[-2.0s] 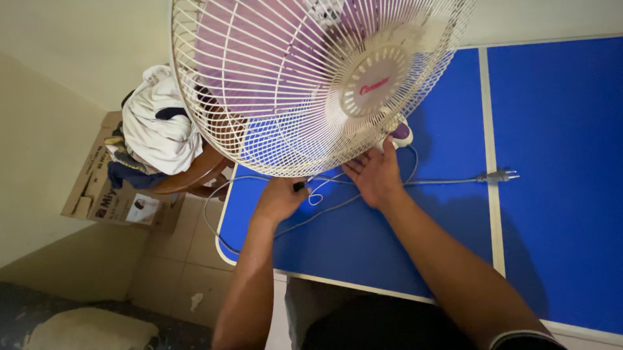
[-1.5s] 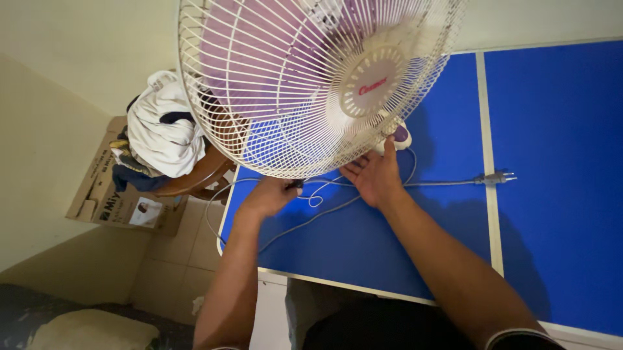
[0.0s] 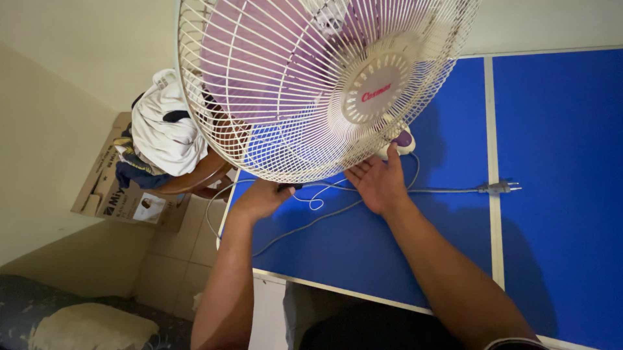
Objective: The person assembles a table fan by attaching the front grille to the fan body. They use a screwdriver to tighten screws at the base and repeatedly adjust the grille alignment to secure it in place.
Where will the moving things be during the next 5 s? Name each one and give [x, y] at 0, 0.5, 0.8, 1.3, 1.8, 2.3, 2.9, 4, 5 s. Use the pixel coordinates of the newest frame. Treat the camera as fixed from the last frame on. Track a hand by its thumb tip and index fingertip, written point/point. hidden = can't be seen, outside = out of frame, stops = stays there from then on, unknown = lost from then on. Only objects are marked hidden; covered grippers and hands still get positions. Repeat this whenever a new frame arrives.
black and orange screwdriver: [294, 187] [295, 187] [295, 187] [297, 189] [296, 188] [296, 187] [296, 188] [300, 191] [301, 198]
left hand: [293, 191]/[292, 175] [293, 193]/[297, 176] [292, 197]/[292, 176] [298, 201]/[293, 171] [291, 188]/[294, 189] [293, 190]/[295, 177] [297, 192]/[297, 177] [301, 203]/[304, 190] [303, 206]/[300, 197]

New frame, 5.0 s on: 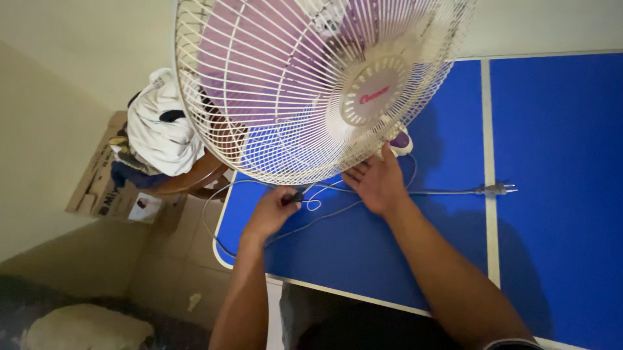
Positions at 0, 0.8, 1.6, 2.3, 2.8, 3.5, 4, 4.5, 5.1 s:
white table fan with purple blades: [328, 87] [334, 77] [337, 42] [289, 56] [285, 66] [276, 70] [267, 76] [272, 70] [274, 65]
black and orange screwdriver: [297, 197] [318, 199] [320, 204] stops
left hand: [299, 205]/[295, 196] [321, 207]/[315, 190] [190, 68]/[128, 22] [185, 74]/[115, 23] [144, 55]/[135, 21] [134, 57]/[132, 30] [138, 60]/[131, 36] [150, 58]/[136, 34] [164, 91]/[150, 66]
right hand: [387, 141]/[350, 148] [388, 139]/[355, 144] [388, 142]/[393, 134] [239, 81]/outside [245, 33]/outside [255, 35]/outside [197, 55]/outside [199, 47]/outside [205, 41]/outside

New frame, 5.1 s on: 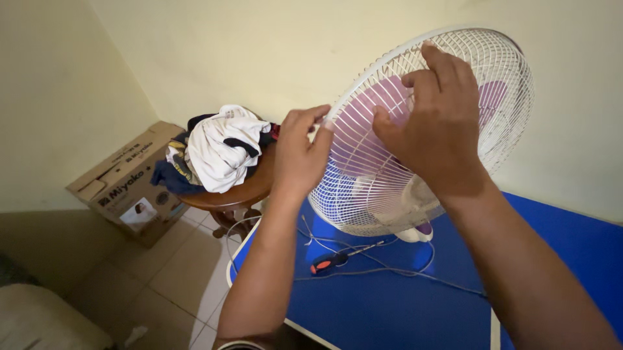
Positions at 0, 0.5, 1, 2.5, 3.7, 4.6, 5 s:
white table fan with purple blades: [417, 136] [417, 135] [425, 132] [408, 158] [409, 158] [422, 146] [427, 145]
left hand: [329, 123]/[326, 106] [329, 131]/[328, 114] [364, 153]/[325, 107] [365, 181]/[315, 133] [368, 180]/[321, 134] [322, 154]/[320, 143] [318, 153]/[313, 148]
right hand: [381, 108]/[408, 86] [382, 110]/[408, 82] [388, 115]/[414, 82] [422, 222]/[389, 218] [426, 216]/[390, 200] [427, 218]/[398, 211] [421, 218]/[433, 216]

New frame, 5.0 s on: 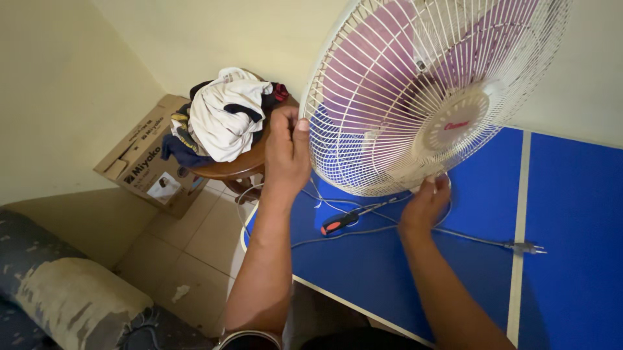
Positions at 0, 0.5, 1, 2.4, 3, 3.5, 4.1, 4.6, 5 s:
white table fan with purple blades: [426, 95] [430, 96] [431, 95] [433, 94] [434, 94] [433, 101] [418, 106] [413, 113] [414, 114]
left hand: [303, 119]/[299, 114] [305, 119]/[305, 124] [308, 123]/[307, 128] [313, 123]/[309, 125] [314, 122]/[311, 125] [314, 130]/[306, 122] [318, 167]/[306, 140] [314, 175]/[301, 149] [342, 228]/[340, 213]
right hand: [431, 177]/[445, 173] [368, 165]/[393, 144] [358, 153]/[381, 121] [334, 140]/[334, 133] [345, 139]/[343, 126] [347, 140]/[344, 127] [344, 142]/[342, 125] [357, 155]/[347, 143] [375, 156]/[374, 153]

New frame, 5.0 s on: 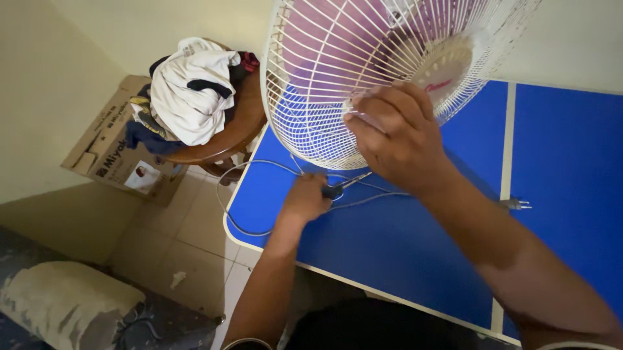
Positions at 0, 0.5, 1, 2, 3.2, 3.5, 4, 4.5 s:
white table fan with purple blades: [391, 68] [390, 64] [372, 74] [366, 73] [347, 63] [346, 64] [357, 72] [362, 77]
black and orange screwdriver: [335, 191] [314, 180] [321, 176] stops
left hand: [328, 201]/[325, 185] [314, 191]/[312, 180] [317, 185]/[313, 177] [321, 182]/[318, 178] [312, 183]/[313, 178] [309, 190]/[308, 173] [312, 190]/[310, 177] [306, 178]/[308, 175]
right hand: [351, 124]/[348, 122] [401, 142]/[401, 135] [387, 163]/[386, 156] [391, 150]/[379, 141] [373, 165]/[372, 141] [375, 164]/[372, 142] [382, 159]/[376, 144] [389, 153]/[378, 143]

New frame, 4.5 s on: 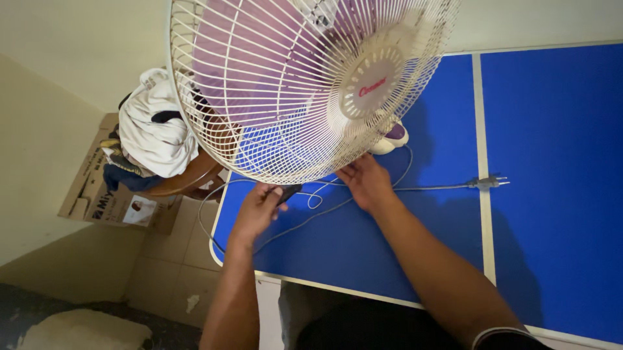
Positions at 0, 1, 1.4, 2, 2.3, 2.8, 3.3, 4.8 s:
white table fan with purple blades: [316, 83] [313, 85] [301, 81] [300, 81] [305, 82] [318, 86] [322, 87] [306, 79]
left hand: [280, 193]/[282, 189] [280, 196]/[283, 194] [282, 203]/[280, 193] [275, 202]/[281, 198] [280, 209]/[276, 194] [278, 202]/[278, 194] [283, 207]/[279, 193] [283, 205]/[277, 192]
right hand: [358, 153]/[347, 145] [349, 158]/[346, 148] stops

